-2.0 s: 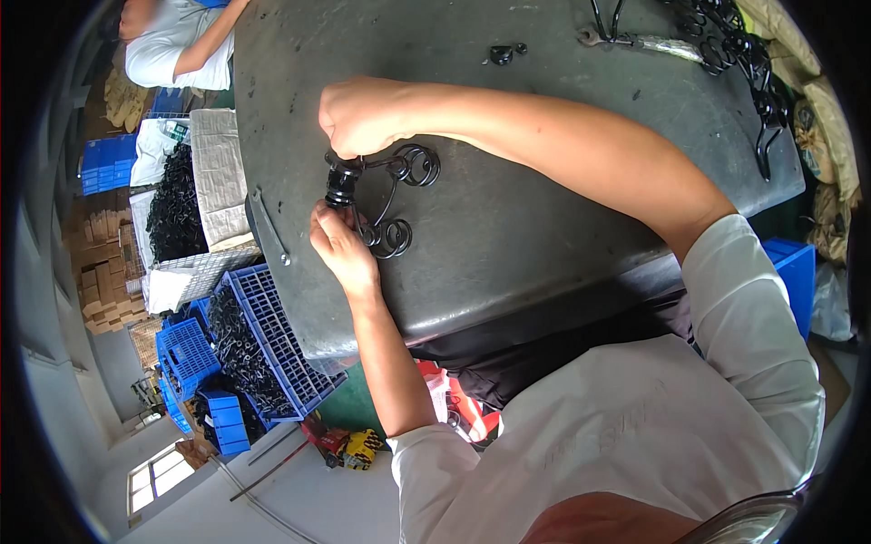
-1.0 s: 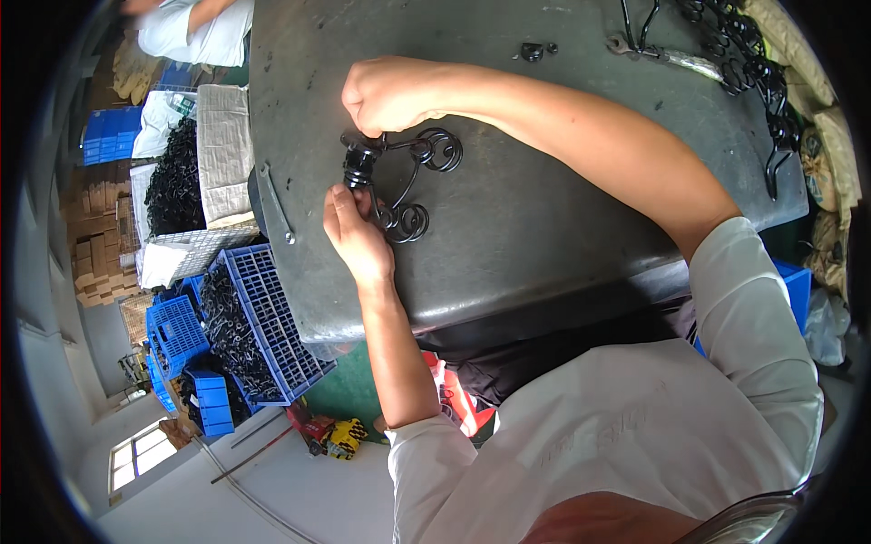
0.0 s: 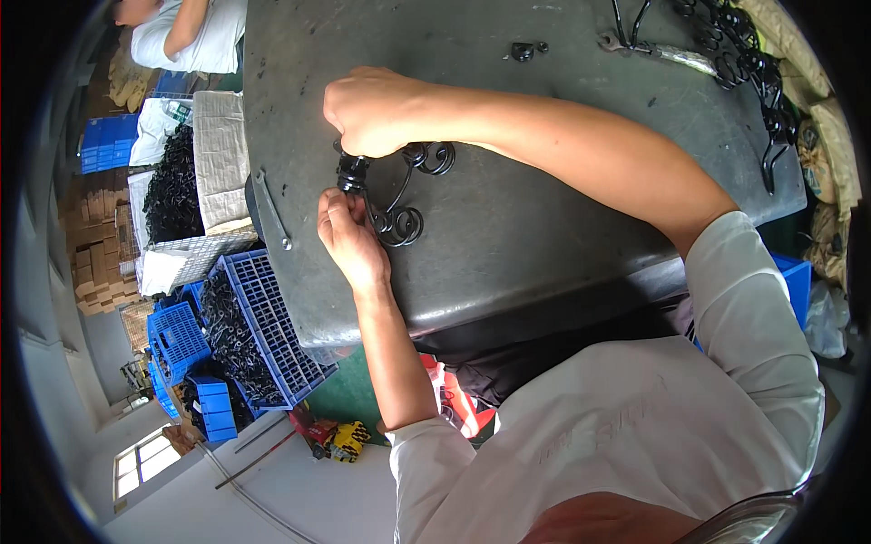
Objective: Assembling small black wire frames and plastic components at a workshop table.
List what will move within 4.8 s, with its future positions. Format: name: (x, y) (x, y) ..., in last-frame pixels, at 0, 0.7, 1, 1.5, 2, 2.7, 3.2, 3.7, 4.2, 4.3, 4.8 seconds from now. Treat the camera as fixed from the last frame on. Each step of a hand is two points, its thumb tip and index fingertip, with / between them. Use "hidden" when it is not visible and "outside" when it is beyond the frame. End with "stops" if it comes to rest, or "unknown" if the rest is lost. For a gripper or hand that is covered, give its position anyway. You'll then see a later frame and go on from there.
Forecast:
black wire saddle frame with coil springs and clamp: (381, 185) (383, 186) (387, 186) (391, 155) (425, 118) (417, 126) (419, 132) (411, 129) (413, 125) (414, 126) (457, 159)
small black inner clamp plate: hidden hidden hidden hidden hidden (444, 116) (447, 118) (442, 116) (439, 111) (437, 110) (478, 81)
left hand: (334, 189)/(349, 203) (334, 190)/(356, 204) (329, 192)/(364, 207) (355, 135)/(381, 130) (444, 122)/(405, 99) (462, 145)/(396, 110) (471, 144)/(414, 110) (450, 129)/(389, 103) (453, 134)/(393, 102) (453, 136)/(395, 101) (499, 160)/(454, 128)
right hand: (365, 135)/(363, 136) (373, 136)/(367, 140) (378, 135)/(371, 138) (402, 118)/(402, 114) (466, 96)/(479, 99) (469, 125)/(474, 114) (473, 122)/(472, 112) (472, 121)/(459, 107) (464, 123)/(458, 110) (463, 126)/(454, 110) (492, 120)/(469, 123)

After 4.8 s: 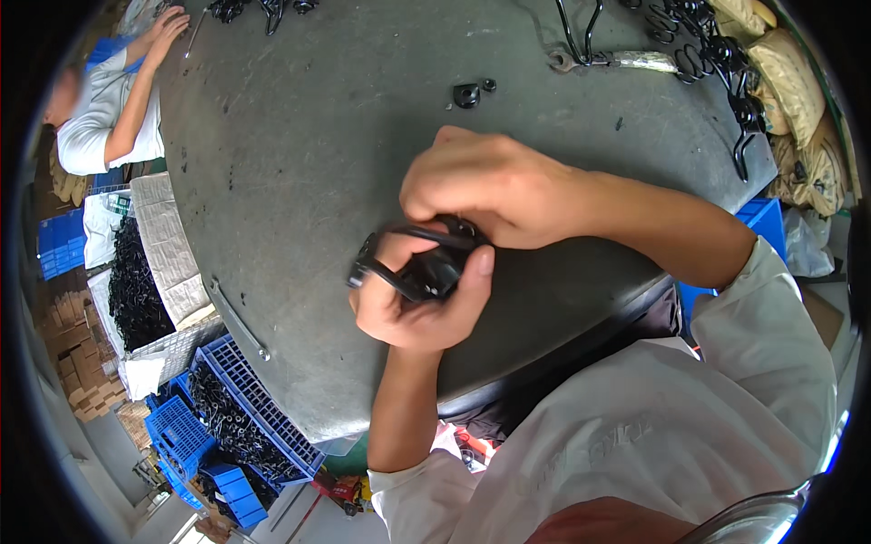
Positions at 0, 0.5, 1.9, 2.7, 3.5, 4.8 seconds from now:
black wire saddle frame with coil springs and clamp: (425, 261) (366, 221) (374, 223) (373, 219) (371, 225) (404, 240)
small black inner clamp plate: (429, 161) (468, 116) (387, 204) (388, 195) hidden hidden
left hand: (472, 248)/(414, 227) (371, 224)/(343, 212) (355, 205)/(352, 188) (357, 208)/(352, 176) (340, 200)/(361, 190) (366, 198)/(387, 212)
right hand: (452, 199)/(429, 215) (473, 142)/(455, 138) (421, 216)/(452, 203) (430, 196)/(424, 179) (430, 211)/(396, 197) (458, 226)/(466, 208)

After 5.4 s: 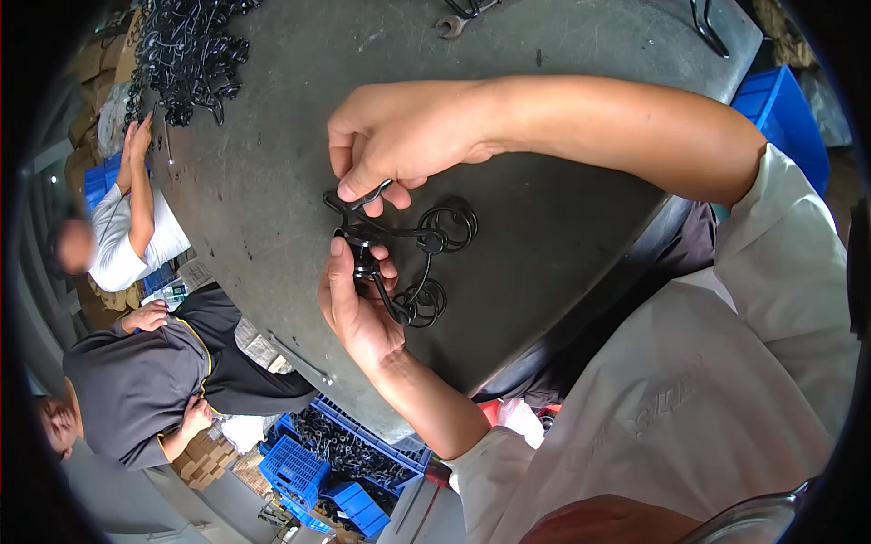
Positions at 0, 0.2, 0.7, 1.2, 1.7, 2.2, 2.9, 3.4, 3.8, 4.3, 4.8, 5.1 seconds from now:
black wire saddle frame with coil springs and clamp: (388, 256) (388, 257) (384, 257) (386, 255) (382, 261) (376, 258) (379, 260) (382, 256) (382, 259) (386, 242) stops
small black inner clamp plate: (370, 194) (370, 192) (361, 224) (360, 228) (355, 236) (349, 233) (353, 237) (354, 238) (354, 238) (364, 222) (366, 208) (369, 206)
left hand: (328, 242)/(359, 244) (327, 242)/(359, 244) (328, 243)/(359, 240) (330, 242)/(357, 241) (324, 246)/(353, 241) (320, 247)/(350, 242) (326, 243)/(352, 237) (321, 243)/(358, 233) (286, 261)/(364, 232) (283, 303)/(336, 242) (359, 278)/(360, 278) (366, 271)/(364, 272)
right hand: (350, 197)/(358, 188) (344, 191)/(353, 181) (360, 209)/(366, 204) (365, 212)/(365, 202) (350, 223)/(344, 215) (346, 223)/(344, 219) (337, 224)/(346, 228) (341, 229)/(348, 231) (343, 230)/(348, 232) (346, 212)/(352, 210) (355, 197)/(355, 200) (352, 192)/(354, 195)

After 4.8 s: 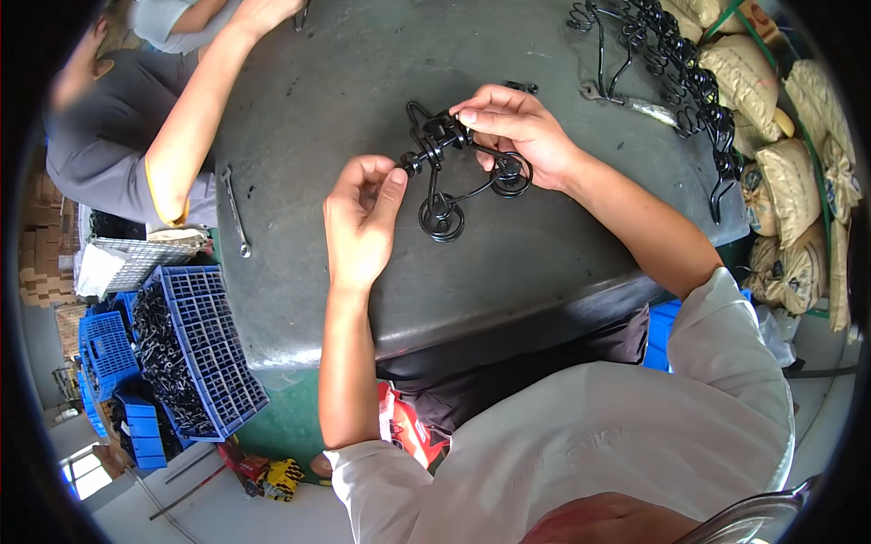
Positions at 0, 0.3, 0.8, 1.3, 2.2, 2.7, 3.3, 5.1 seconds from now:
black wire saddle frame with coil springs and clamp: (452, 156) (453, 158) (456, 158) (460, 157) (443, 172) (425, 172) (419, 176) (416, 164)
small black inner clamp plate: (460, 129) (466, 129) (473, 128) (480, 128) (453, 140) (450, 147) (476, 127) (425, 126)
left hand: (399, 171)/(395, 173) (413, 168)/(406, 170) (419, 164)/(414, 176) (421, 166)/(413, 180) (394, 174)/(398, 182) (391, 174)/(394, 188) (391, 174)/(395, 190) (377, 160)/(388, 171)
right hand: (465, 115)/(457, 119) (470, 110)/(461, 115) (477, 111)/(465, 115) (484, 112)/(472, 116) (457, 125)/(452, 125) (464, 147)/(453, 147) (484, 126)/(466, 113) (436, 115)/(436, 116)

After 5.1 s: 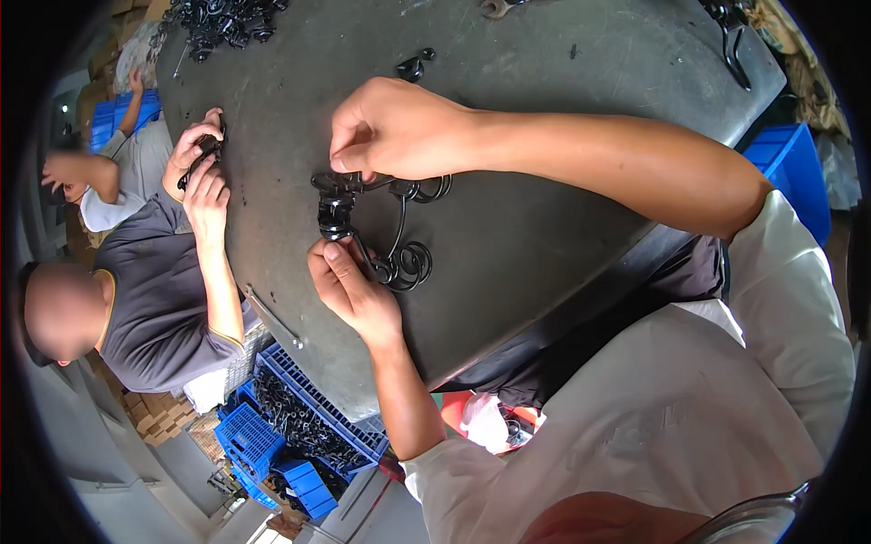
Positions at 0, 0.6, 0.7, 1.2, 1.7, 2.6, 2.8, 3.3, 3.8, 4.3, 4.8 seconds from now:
small black inner clamp plate: (347, 181) (338, 180) (338, 178) (336, 184) (332, 186) (330, 191) (330, 190) (328, 192) (329, 194) (331, 194) (348, 204)
left hand: (327, 244)/(349, 238) (323, 245)/(345, 237) (323, 243)/(345, 237) (324, 241)/(345, 238) (319, 242)/(341, 242) (308, 245)/(331, 243) (305, 246)/(334, 250) (309, 247)/(336, 250) (309, 247)/(335, 250) (311, 249)/(338, 251) (330, 259)/(358, 271)
right hand: (347, 165)/(352, 161) (336, 166)/(333, 167) (337, 168)/(333, 167) (342, 172)/(330, 163) (332, 174)/(336, 169) (339, 178)/(333, 173) (338, 174)/(330, 167) (339, 177)/(327, 168) (332, 178)/(338, 171) (332, 178)/(336, 177) (362, 194)/(353, 194)

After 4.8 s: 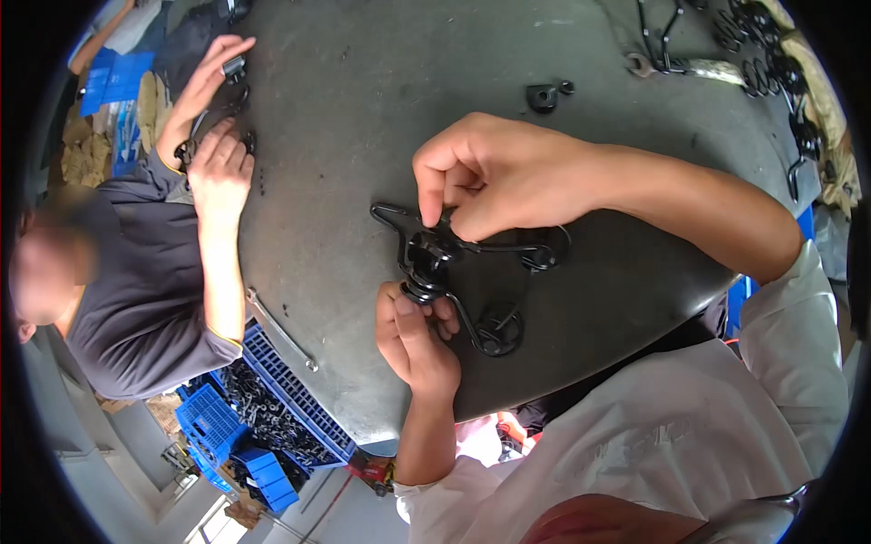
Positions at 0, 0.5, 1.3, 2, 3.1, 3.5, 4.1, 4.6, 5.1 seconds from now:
black wire saddle frame with coil springs and clamp: (457, 275) (449, 273) (460, 271) (463, 248) (457, 229) (458, 229) (462, 238) (466, 248) (463, 247)
small black inner clamp plate: (444, 238) (442, 245) (449, 244) (441, 218) (437, 196) (438, 196) (469, 222) (468, 222) (457, 222)
small black outer clamp cap: (542, 98) (542, 98) (542, 98) hidden hidden (536, 141) (504, 213) (504, 219) (492, 233)
left hand: (397, 294)/(421, 307) (406, 312)/(433, 309) (407, 302)/(432, 299) (448, 229)/(440, 236) (445, 235)/(435, 211) (448, 235)/(439, 212) (473, 251)/(432, 212) (472, 252)/(427, 212) (466, 251)/(421, 210)
right hand: (466, 230)/(451, 226) (470, 233)/(451, 221) (480, 259)/(453, 236) (463, 212)/(436, 196) (542, 101)/(526, 80) (530, 115)/(518, 117) (515, 209)/(502, 190) (519, 215)/(506, 197) (519, 238)/(512, 222)

